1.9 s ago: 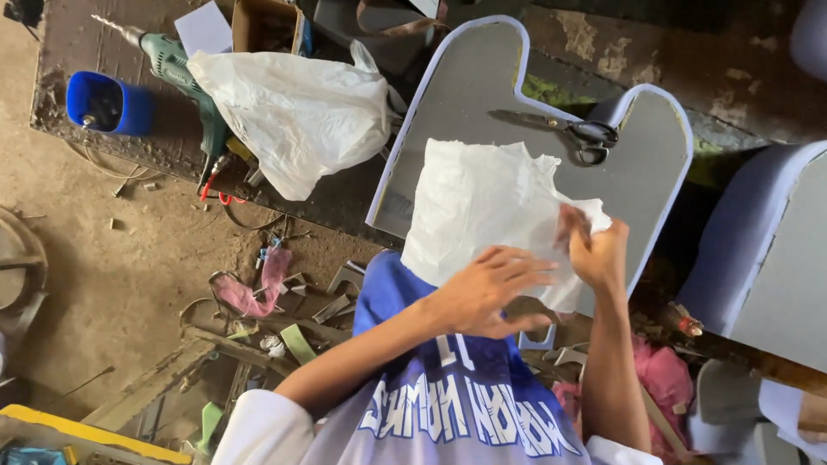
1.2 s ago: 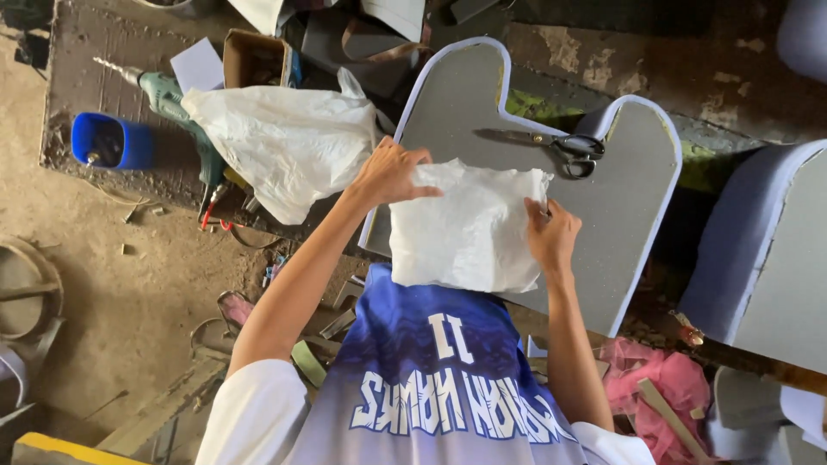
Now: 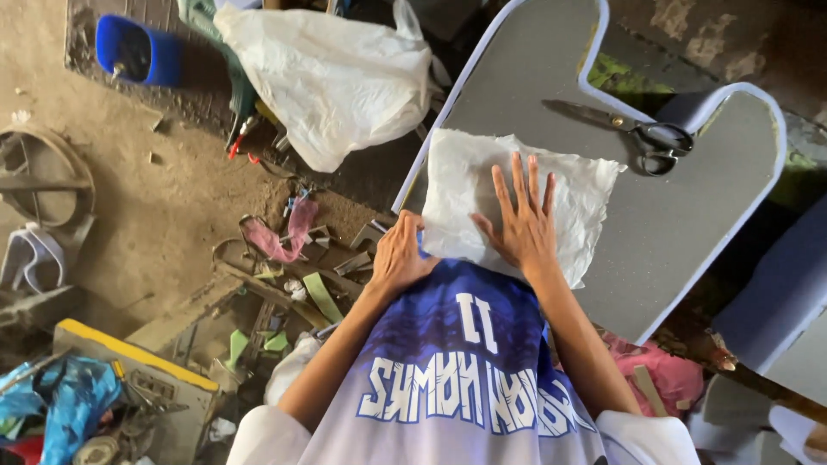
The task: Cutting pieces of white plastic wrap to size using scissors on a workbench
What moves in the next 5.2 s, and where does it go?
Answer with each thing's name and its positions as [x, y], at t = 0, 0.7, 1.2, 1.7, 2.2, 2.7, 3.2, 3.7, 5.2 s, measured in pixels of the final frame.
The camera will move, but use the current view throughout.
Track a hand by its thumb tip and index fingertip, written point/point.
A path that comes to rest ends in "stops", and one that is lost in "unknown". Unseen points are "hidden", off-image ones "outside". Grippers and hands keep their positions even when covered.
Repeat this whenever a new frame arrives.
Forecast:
black-handled scissors: [638, 130] [638, 130] [638, 130] [638, 130] [638, 130] [637, 128] [701, 274] [519, 363] [489, 326]
white plastic sheet: [514, 207] [504, 218] [505, 219] [519, 227] [519, 227] [511, 210] [511, 209] [514, 213] [512, 228]
left hand: [438, 259]/[421, 233] [421, 255]/[418, 253] [458, 237]/[460, 199] [466, 268]/[463, 170] [479, 252]/[472, 178] [469, 270]/[476, 277] [481, 264]/[489, 276] [486, 262]/[486, 275] [488, 274]/[498, 274]
right hand: [472, 216]/[495, 166] [423, 167]/[430, 119] [512, 225]/[539, 181] [518, 264]/[564, 190] [571, 218]/[607, 170] [661, 167]/[664, 142] [640, 293]/[666, 299] [509, 417]/[496, 400] [475, 356]/[466, 355]

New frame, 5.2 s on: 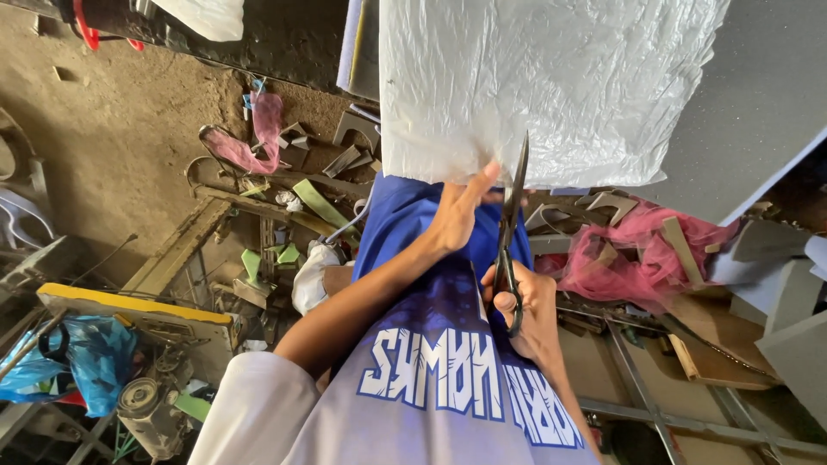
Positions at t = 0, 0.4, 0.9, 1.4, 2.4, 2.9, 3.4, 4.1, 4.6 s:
black-handled scissors: [509, 243] [508, 237] [513, 231] [516, 231] [517, 210] [520, 202] [526, 193] [535, 176] [539, 164]
white plastic sheet: [536, 84] [540, 89] [542, 88] [543, 91] [559, 84] [547, 84] [534, 89] [533, 92] [526, 97]
left hand: [503, 170]/[517, 163] [520, 171]/[570, 208] [514, 141]/[595, 174] [502, 140]/[595, 167] [491, 143]/[583, 141] [505, 151]/[583, 145] [528, 170]/[556, 174] [531, 177]/[538, 236] [526, 189]/[517, 242]
right hand: [494, 298]/[481, 285] [490, 296]/[479, 286] [493, 290]/[481, 279] [501, 296]/[481, 278] [499, 282]/[482, 268] [501, 268]/[483, 261] [500, 253]/[491, 255] [512, 229]/[505, 255] [515, 216]/[502, 247]

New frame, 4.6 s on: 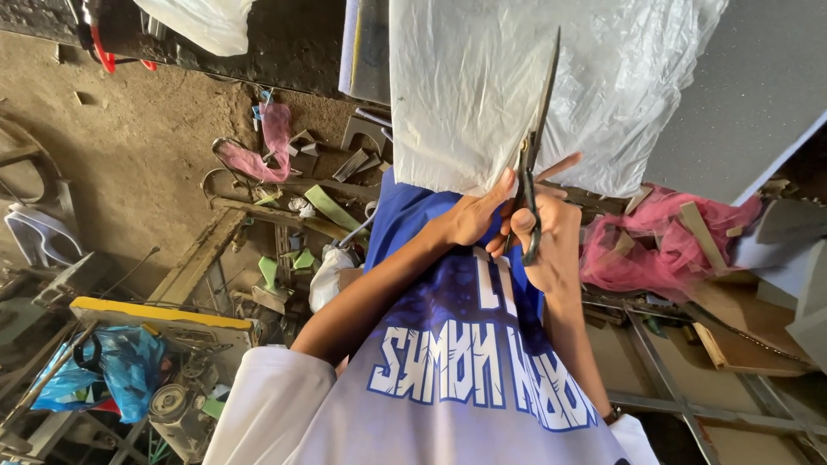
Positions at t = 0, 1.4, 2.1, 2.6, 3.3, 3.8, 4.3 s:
black-handled scissors: [531, 152] [557, 73] [558, 35] [793, 57] [807, 144] [512, 273] [565, 231]
white plastic sheet: [517, 88] [477, 89] [475, 89] [458, 69] [456, 63] [408, 104] [423, 194]
left hand: [522, 178]/[517, 232] [500, 185]/[525, 210] [498, 200]/[532, 204] [541, 194]/[532, 220] [410, 168]/[424, 161] [367, 175]/[366, 183] [368, 288]/[377, 292]
right hand: [509, 204]/[501, 237] [555, 106]/[519, 150] [557, 65]/[525, 110] [750, 65]/[711, 112] [742, 142]/[734, 195] [509, 362]/[508, 338] [443, 245]/[481, 302]

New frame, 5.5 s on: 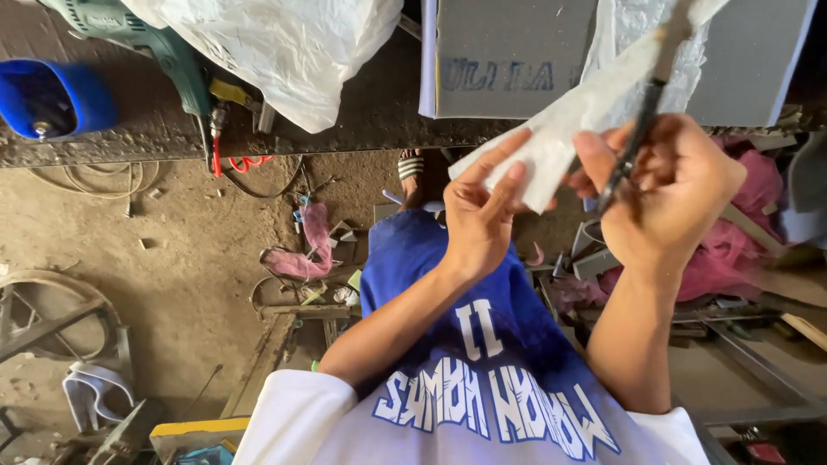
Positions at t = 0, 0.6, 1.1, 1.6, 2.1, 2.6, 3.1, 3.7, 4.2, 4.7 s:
black-handled scissors: [654, 88] [528, 299] [529, 287] [524, 293] [539, 257] [532, 257] [534, 251] [555, 240] stops
white plastic sheet: [569, 129] [532, 91] [539, 107] [530, 109] [544, 103] [541, 110] [550, 113] [557, 115] [569, 118] [567, 111]
left hand: [522, 171]/[526, 136] [524, 135]/[510, 96] [533, 144]/[517, 106] [522, 138]/[508, 103] [531, 154]/[515, 115] [528, 167]/[502, 123] [538, 182]/[513, 137] [540, 191]/[516, 143] [538, 179]/[520, 143] [552, 178]/[525, 131]
right hand: [583, 142]/[607, 165] [555, 371]/[501, 360] [563, 361]/[504, 355] [559, 365]/[501, 359] [579, 332]/[505, 329] [569, 333]/[490, 316] [571, 332]/[490, 313] [603, 324]/[508, 307] stops

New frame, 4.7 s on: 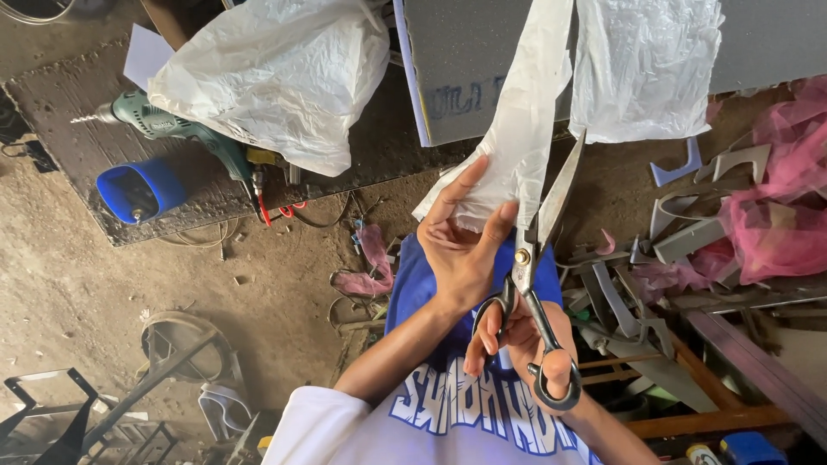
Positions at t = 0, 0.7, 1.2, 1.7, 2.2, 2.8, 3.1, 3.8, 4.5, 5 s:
black-handled scissors: [523, 267] [525, 271] [547, 272] [568, 270] [582, 258] [614, 247] [610, 241] [822, 14] outside outside
white plastic sheet: [517, 139] [509, 151] [527, 169] [542, 188] [543, 210] [538, 229] [525, 239] [483, 62] outside [472, 44]
left hand: [513, 208]/[482, 164] [507, 231]/[471, 182] [513, 261]/[484, 213] [509, 286]/[495, 241] [511, 304]/[502, 271] [504, 326]/[499, 294] [498, 332]/[491, 299] [499, 163]/[474, 108] [588, 120]/[527, 60] [493, 113]/[449, 80]
right hand: [562, 364]/[492, 335] [582, 367]/[498, 341] [615, 367]/[511, 345] [629, 364]/[524, 341] [651, 351]/[543, 311] [682, 346]/[555, 314] [674, 346]/[557, 301] [760, 53]/[770, 100] outside outside

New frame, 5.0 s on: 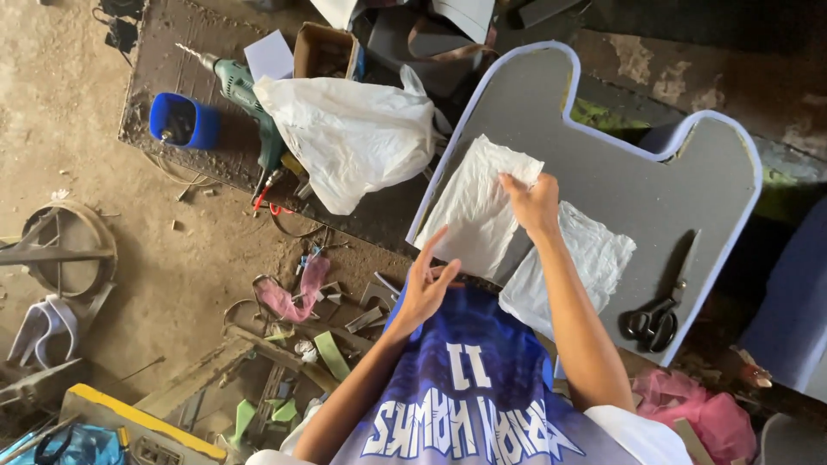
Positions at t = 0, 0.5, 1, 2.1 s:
white plastic sheet: [478, 207] [560, 230] [573, 279] [548, 270]
crinkled white plastic piece: [575, 269] [575, 269] hidden [574, 297]
left hand: [460, 261]/[448, 224] [482, 282]/[499, 237] [518, 341]/[516, 343] [530, 307]/[515, 310]
right hand: [508, 185]/[516, 188] [581, 210]/[605, 222] [607, 251]/[619, 272] [632, 243]/[641, 240]

